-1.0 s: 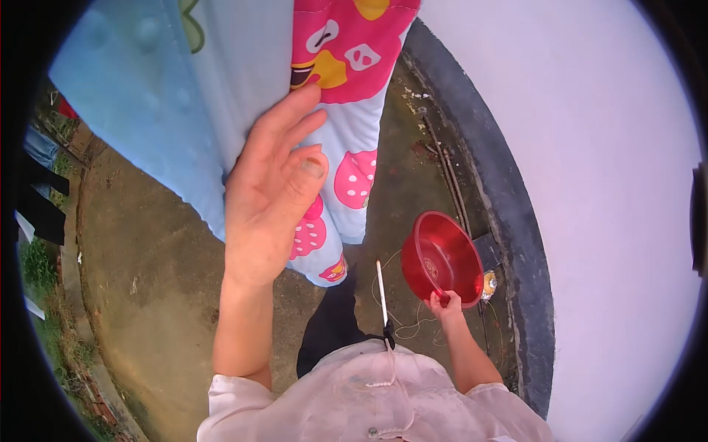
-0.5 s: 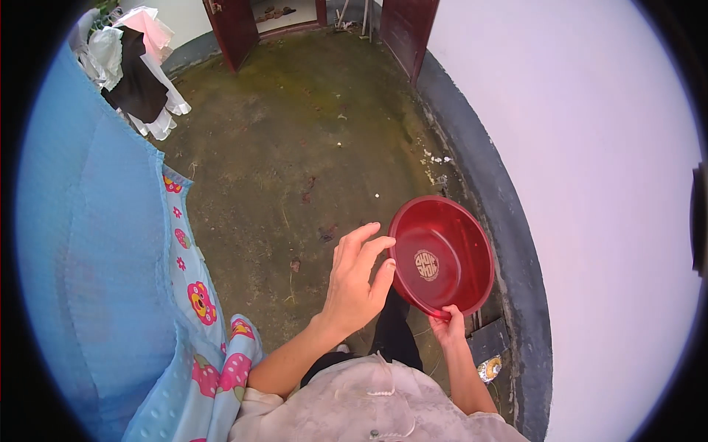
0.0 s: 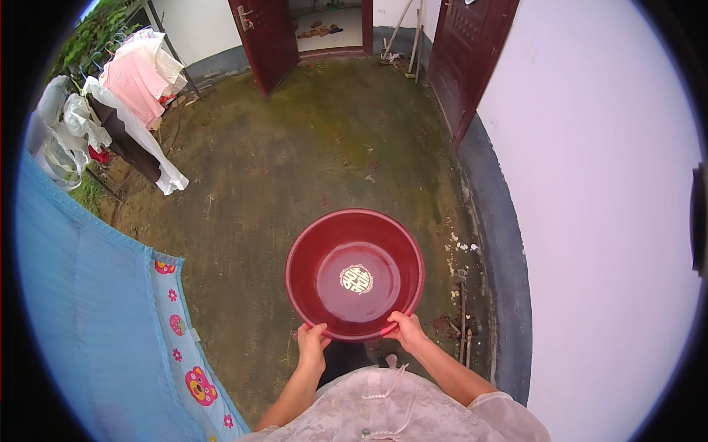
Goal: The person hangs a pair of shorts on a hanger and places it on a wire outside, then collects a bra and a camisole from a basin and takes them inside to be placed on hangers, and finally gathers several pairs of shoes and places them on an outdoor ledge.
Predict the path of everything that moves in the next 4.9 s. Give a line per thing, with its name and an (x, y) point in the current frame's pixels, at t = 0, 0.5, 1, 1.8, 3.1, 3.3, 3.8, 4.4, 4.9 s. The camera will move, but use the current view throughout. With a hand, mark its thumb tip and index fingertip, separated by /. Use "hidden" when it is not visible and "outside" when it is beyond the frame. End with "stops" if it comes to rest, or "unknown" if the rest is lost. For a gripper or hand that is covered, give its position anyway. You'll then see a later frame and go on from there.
red plastic basin: (354, 274) (365, 124) (370, 60) (358, 16) (334, 1) (331, 1) (330, 9) (342, 10) (349, 16)
left hand: (326, 324)/(318, 318) (341, 165)/(334, 165) (350, 87)/(349, 95) (351, 29)/(351, 33) (332, 7)/(333, 10) (330, 6)/(332, 8) (323, 6)/(329, 5) (322, 9)/(324, 9) (333, 19)/(334, 19)
right hand: (390, 315)/(387, 313) (397, 180)/(395, 183) (395, 100)/(393, 103) (380, 41)/(380, 42) (349, 15)/(348, 17) (346, 16)/(345, 16) (343, 15)/(343, 17) (351, 14)/(352, 16) (358, 19)/(357, 21)

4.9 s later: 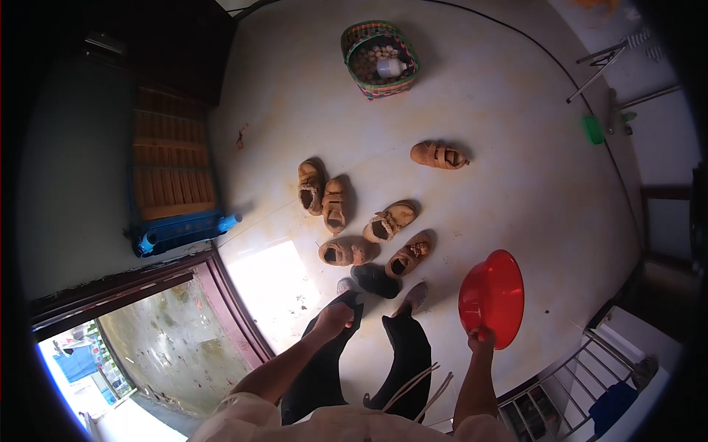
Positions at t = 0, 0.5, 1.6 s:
red plastic basin: (492, 299) (490, 272) (487, 261)
pair of tan fur-lined shoes: (323, 196) (323, 196) (327, 213)
tan shoe with straps: (439, 155) (439, 155) (428, 179)
left hand: (348, 313)/(347, 320) (323, 218)/(308, 197) (325, 221)/(325, 212)
right hand: (487, 324)/(483, 321) (474, 290)/(470, 286) (435, 182)/(440, 176)

